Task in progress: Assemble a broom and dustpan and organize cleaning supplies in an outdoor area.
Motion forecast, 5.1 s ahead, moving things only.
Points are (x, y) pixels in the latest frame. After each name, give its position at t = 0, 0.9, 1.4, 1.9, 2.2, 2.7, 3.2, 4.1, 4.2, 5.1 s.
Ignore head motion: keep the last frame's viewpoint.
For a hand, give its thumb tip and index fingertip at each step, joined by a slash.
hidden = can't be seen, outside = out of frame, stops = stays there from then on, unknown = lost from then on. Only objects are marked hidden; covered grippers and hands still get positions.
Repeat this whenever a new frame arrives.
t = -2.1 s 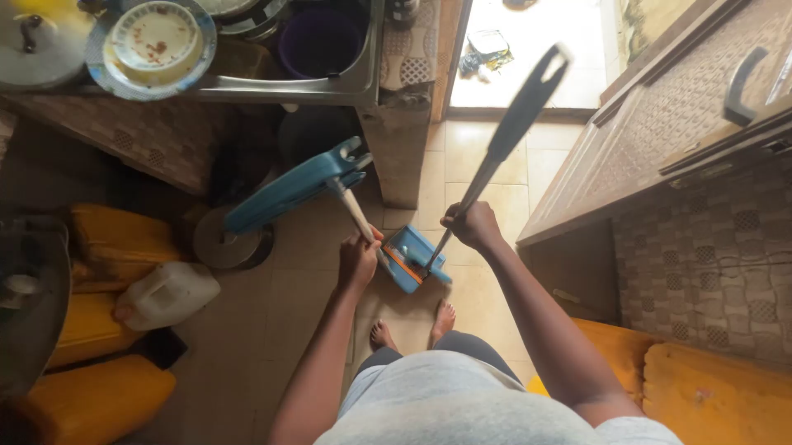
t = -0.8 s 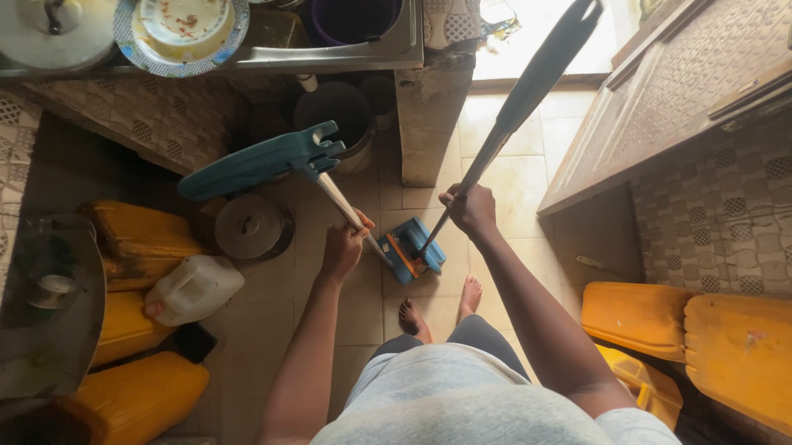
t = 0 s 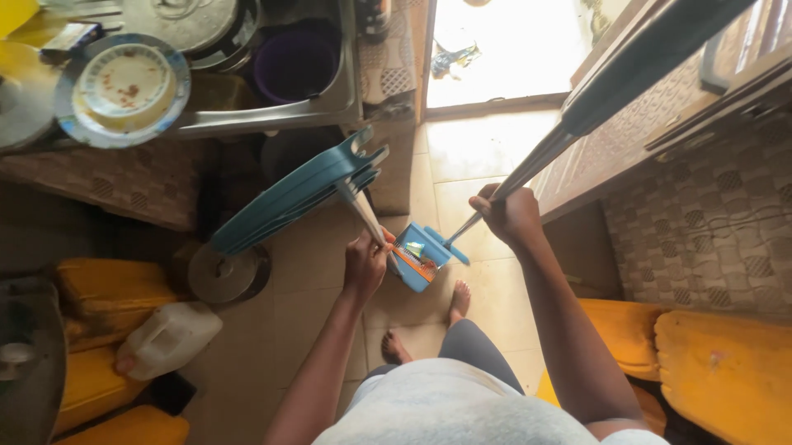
teal broom with metal handle: (520, 177) (638, 38) outside outside outside outside outside outside outside outside
teal long-handled dustpan: (376, 235) (485, 90) (492, 5) outside outside outside outside stops
green and white flat packet: (458, 46) (458, 46) (458, 46) (458, 46) (458, 46) (458, 46) (458, 46) outside outside outside
crumpled black and silver wrapper: (441, 63) (441, 63) (441, 63) (441, 63) (441, 63) (441, 63) (441, 63) outside outside outside
left hand: (389, 244)/(387, 237) (499, 99)/(496, 91) (500, 13)/(498, 2) outside outside outside outside stops
right hand: (471, 199)/(478, 204) (584, 59)/(587, 65) outside outside outside outside outside outside outside outside

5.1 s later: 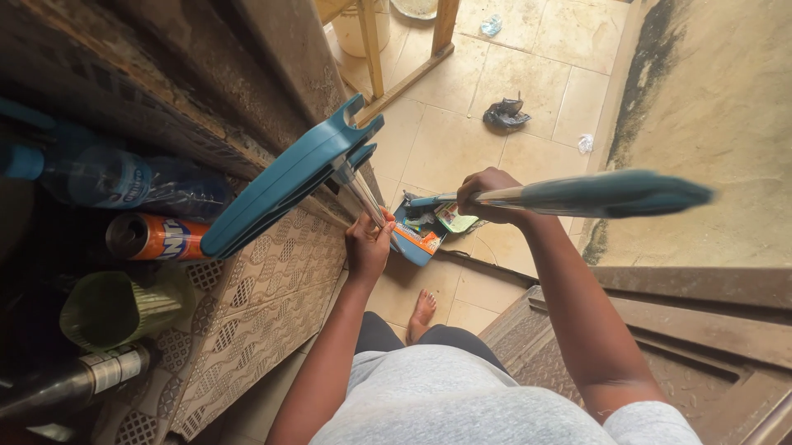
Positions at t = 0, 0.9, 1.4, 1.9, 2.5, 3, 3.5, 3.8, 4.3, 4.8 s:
teal broom with metal handle: (501, 197) (526, 184) (526, 181) (559, 189) (531, 177) (532, 184) (611, 174) (693, 143) (767, 119) (784, 88)
teal long-handled dustpan: (374, 213) (386, 202) (397, 205) (388, 202) (381, 194) (381, 196) (407, 173) (455, 146) (495, 114) (509, 74)
green and white flat packet: (455, 219) (452, 213) (417, 228) (418, 222) (427, 219) (414, 228) (461, 201) (515, 171) (567, 131) (575, 100)
crumpled black and silver wrapper: (415, 213) (421, 201) (413, 198) (404, 194) (410, 194) (402, 195) (449, 169) (499, 141) (546, 105) (555, 76)
left hand: (392, 223)/(387, 214) (395, 217)/(397, 214) (399, 217)/(402, 214) (396, 216)/(397, 212) (395, 210)/(394, 206) (395, 215)/(394, 210) (429, 192)/(429, 188) (476, 164)/(476, 157) (515, 126)/(515, 120) (527, 91)/(528, 83)
right hand: (462, 214)/(465, 211) (492, 191)/(499, 193) (475, 190)/(479, 197) (508, 186)/(511, 196) (490, 181)/(497, 185) (488, 184)/(490, 194) (563, 164)/(562, 180) (640, 133)/(638, 147) (715, 107)/(712, 119) (745, 70)/(738, 87)

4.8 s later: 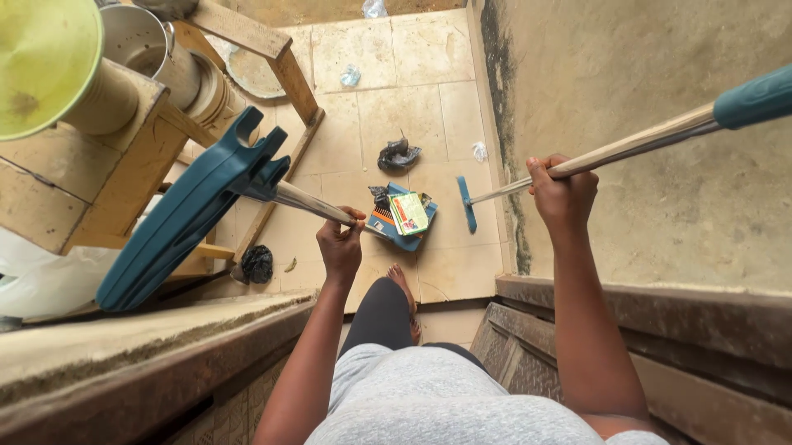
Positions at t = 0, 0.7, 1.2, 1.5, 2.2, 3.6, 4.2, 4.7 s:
teal broom with metal handle: (569, 167) (515, 103) (483, 22) outside outside (630, 39) (491, 70) (440, 61)
teal long-handled dustpan: (337, 215) (314, 160) (322, 167) (359, 133) (478, 42) (490, 31) (500, 31) (500, 31)
green and white flat packet: (410, 213) (397, 160) (384, 139) (395, 127) (489, 81) (503, 78) (475, 101) (475, 101)
crumpled black and silver wrapper: (381, 198) (371, 155) (350, 154) (359, 147) hidden hidden (444, 123) (444, 123)
left hand: (362, 221)/(358, 217) (345, 172)/(343, 167) (348, 174)/(347, 170) (379, 148)/(374, 141) (482, 71)/(478, 54) (486, 71)/(472, 25) (488, 130)/(480, 110) (430, 126)/(415, 122)
right hand: (532, 158)/(534, 171) (490, 108)/(496, 114) (450, 40)/(453, 53) outside/(464, 5) outside/(583, 9) (572, 52)/(587, 69) (468, 93)/(481, 88) outside

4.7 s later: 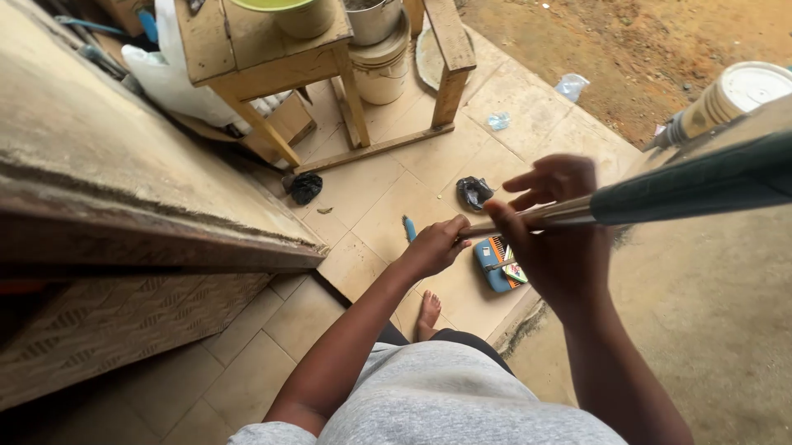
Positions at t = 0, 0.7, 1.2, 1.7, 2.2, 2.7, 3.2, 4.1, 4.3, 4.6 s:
teal broom with metal handle: (501, 225) (427, 224) (441, 227) (461, 220) (427, 198) (444, 194) (421, 185) (354, 166) (351, 165) (321, 149)
left hand: (471, 244)/(465, 229) (403, 249)/(400, 245) (425, 246)/(422, 243) (443, 237)/(441, 229) (408, 227)/(407, 215) (440, 211)/(438, 203) (432, 199)/(433, 189) (363, 194)/(366, 187) (372, 188)/(377, 176) (357, 180)/(361, 163)
right hand: (491, 203)/(536, 170) (472, 158)/(510, 140) (452, 194)/(479, 170) (493, 192)/(559, 145) (448, 143)/(489, 105) (444, 154)/(484, 117) (399, 140)/(435, 99) (333, 105)/(368, 70) (309, 109)/(337, 70) (240, 87)/(263, 42)

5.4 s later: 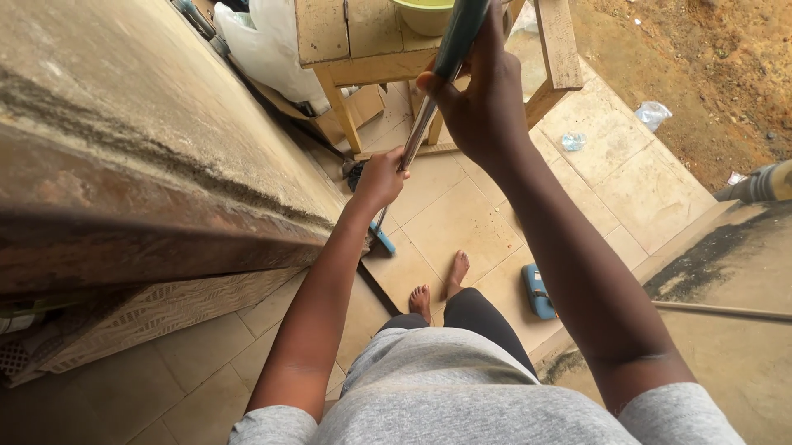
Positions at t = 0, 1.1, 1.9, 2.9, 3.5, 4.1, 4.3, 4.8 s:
teal broom with metal handle: (415, 138) (461, 69) (551, 108) (559, 176) (655, 176) (739, 163) (718, 144) (630, 103)
balled-up black plastic bag: (356, 177) (383, 129) hidden (496, 174) stops
left hand: (408, 171)/(407, 163) (431, 115)/(438, 107) (532, 143)/(553, 112) (513, 200)/(520, 195) (609, 198)/(611, 190) (653, 189)/(657, 181) (614, 173)/(625, 167) (561, 137)/(569, 132)
right hand: (423, 73)/outside outside (585, 17)/outside (641, 126)/(733, 93) (737, 130)/outside outside outside (722, 47)/outside

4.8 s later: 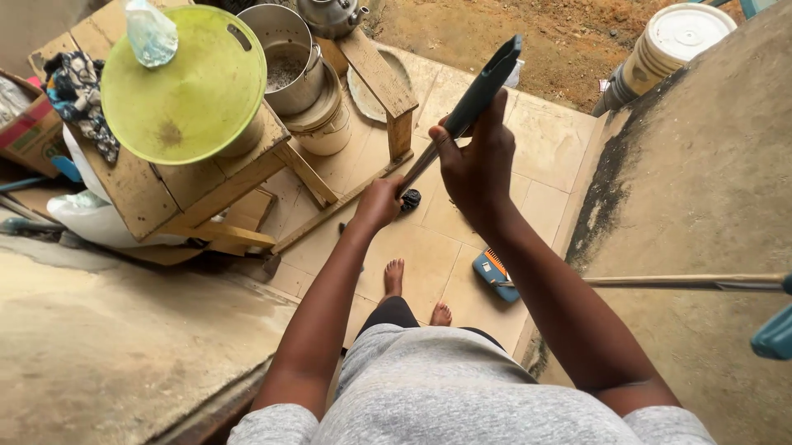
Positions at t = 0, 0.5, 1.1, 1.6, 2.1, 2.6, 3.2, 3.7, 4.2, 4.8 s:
teal broom with metal handle: (417, 169) (449, 124) (482, 93) (499, 116) (544, 108) (586, 80) (563, 39) (593, 16) (612, 68) (627, 145)
balled-up black plastic bag: (410, 199) (410, 199) (410, 199) (410, 199) (410, 199) (560, 68) (517, 131) stops
crumpled black and grey plastic bag: (466, 210) (466, 210) (469, 154) (479, 160) (501, 174) (524, 157) (545, 143) stops
left hand: (398, 199)/(402, 192) (448, 154)/(459, 141) (477, 135)/(480, 126) (462, 159)/(468, 151) (520, 151)/(520, 140) (558, 121)/(562, 117) (507, 97)/(516, 90) (558, 77)/(575, 65) (588, 81)/(599, 72) (593, 148)/(608, 142)
right hand: (433, 127)/(480, 86) (456, 62)/(501, 12) (492, 11)/outside (555, 44)/outside (578, 52)/outside (617, 16)/outside outside outside outside (605, 251)/(641, 288)

